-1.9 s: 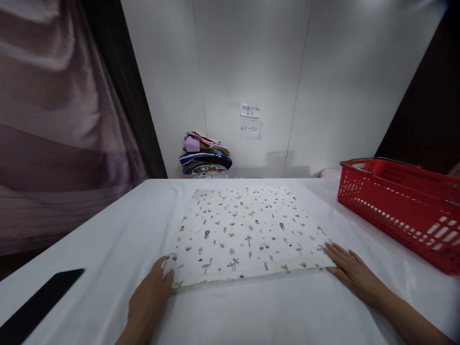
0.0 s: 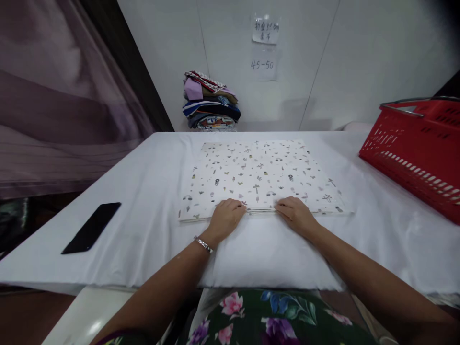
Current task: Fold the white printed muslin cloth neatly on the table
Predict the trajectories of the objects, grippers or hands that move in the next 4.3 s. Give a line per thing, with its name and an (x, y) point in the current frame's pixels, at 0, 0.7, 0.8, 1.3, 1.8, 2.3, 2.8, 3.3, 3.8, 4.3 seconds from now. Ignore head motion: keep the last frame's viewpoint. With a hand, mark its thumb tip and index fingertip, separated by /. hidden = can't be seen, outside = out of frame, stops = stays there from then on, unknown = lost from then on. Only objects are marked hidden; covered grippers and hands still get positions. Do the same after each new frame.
white printed muslin cloth: (258, 175) (252, 176) (251, 177) (248, 177) (251, 175) (256, 175) (260, 179) stops
left hand: (243, 211)/(245, 211) (239, 214)/(246, 210) (237, 214)/(247, 208) (233, 212)/(247, 207) (236, 210)/(247, 205) (234, 214)/(247, 208) (235, 215)/(247, 211) (235, 218)/(240, 216) (237, 217)/(240, 215) (212, 217)/(217, 216)
right hand: (280, 210)/(273, 209) (283, 215)/(273, 211) (283, 214)/(273, 210) (290, 211)/(278, 205) (302, 209)/(290, 201) (344, 213)/(331, 204) (345, 215)/(334, 207) (318, 217)/(312, 211) (276, 218)/(264, 215) (246, 216)/(237, 214)

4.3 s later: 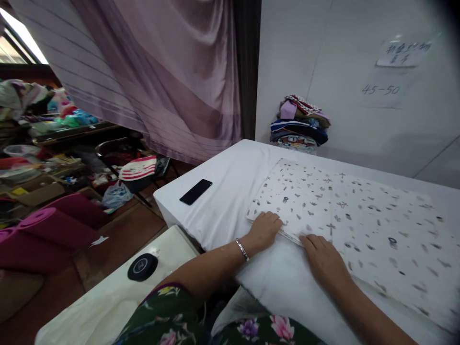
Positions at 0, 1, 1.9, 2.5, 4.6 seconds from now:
white printed muslin cloth: (349, 220) (349, 220) (345, 218) (344, 217) (331, 213)
left hand: (274, 228)/(279, 229) (246, 217)/(249, 214) (242, 217)/(246, 215) (251, 203)/(249, 200) (278, 168)/(276, 169)
right hand: (311, 248)/(300, 239) (293, 241)/(285, 234) (292, 241)/(281, 235) (287, 239)/(280, 235) (282, 204)/(276, 190)

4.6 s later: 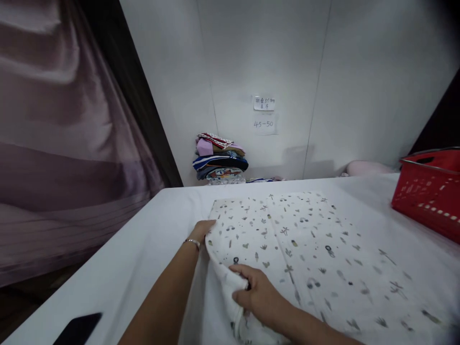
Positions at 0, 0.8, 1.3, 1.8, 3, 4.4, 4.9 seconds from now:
white printed muslin cloth: (287, 257) (309, 251) (344, 255) (339, 254) (336, 261) (306, 289) (285, 280)
left hand: (217, 220)/(216, 222) (262, 183)/(260, 186) (328, 191)/(323, 192) (336, 197)/(331, 201) (289, 264)/(271, 241) outside unknown
right hand: (238, 300)/(223, 275) (334, 285)/(314, 266) (432, 290)/(392, 269) (430, 292)/(392, 271) (420, 338)/(429, 340) (370, 243)/(360, 247) (362, 244)/(367, 252)

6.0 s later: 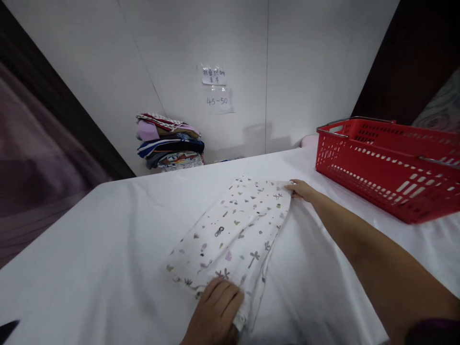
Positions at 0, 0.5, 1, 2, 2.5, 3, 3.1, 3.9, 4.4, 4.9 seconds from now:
white printed muslin cloth: (236, 232) (236, 232) (258, 237) (241, 226) (242, 225) (253, 206) (257, 209) (254, 229) (282, 250) (244, 206)
left hand: (231, 314)/(244, 298) (228, 298)/(243, 287) (200, 293)/(203, 273) (188, 241)/(189, 244) (182, 245)/(183, 248) (230, 247)/(227, 249) (227, 246)/(225, 248) (221, 236)/(228, 249) (223, 208)/(224, 211) (141, 173)/(137, 169)

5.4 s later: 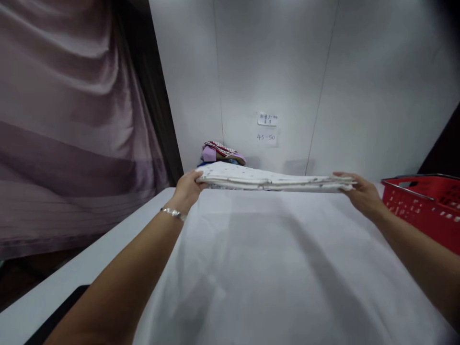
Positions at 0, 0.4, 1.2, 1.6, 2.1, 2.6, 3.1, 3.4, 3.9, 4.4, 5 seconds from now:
white printed muslin cloth: (270, 180) (266, 231) (268, 234) (268, 233) (268, 233) (267, 231) (269, 234) (268, 233) (264, 233) (261, 234) (258, 234)
left hand: (204, 175)/(204, 170) (211, 247)/(205, 239) (259, 260)/(261, 260) (257, 260)/(258, 263) (257, 267)/(260, 263) (255, 255)/(258, 253) (256, 260)/(259, 259) (256, 260)/(259, 259) (260, 265)/(268, 260) stops
right hand: (336, 186)/(335, 179) (332, 257)/(326, 250) (302, 262)/(295, 259) (307, 263)/(300, 263) (309, 269)/(300, 265) (309, 257)/(300, 254) (307, 262)/(298, 260) (307, 263)/(299, 262) (307, 263)/(299, 263) (343, 257)/(340, 261) (333, 263)/(338, 267)

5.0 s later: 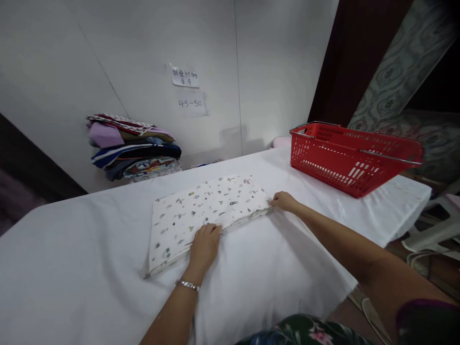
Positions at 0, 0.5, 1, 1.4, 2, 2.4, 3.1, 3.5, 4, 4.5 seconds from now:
white printed muslin cloth: (207, 211) (208, 212) (207, 213) (207, 213) (206, 215) (205, 213) (220, 211) stops
left hand: (218, 234)/(223, 229) (218, 235)/(222, 229) (218, 237)/(222, 230) (218, 236)/(222, 229) (218, 236)/(223, 229) (217, 236)/(223, 230) (222, 237)/(226, 234) (222, 237)/(226, 232) (249, 221)/(250, 221) (250, 219)/(249, 222)

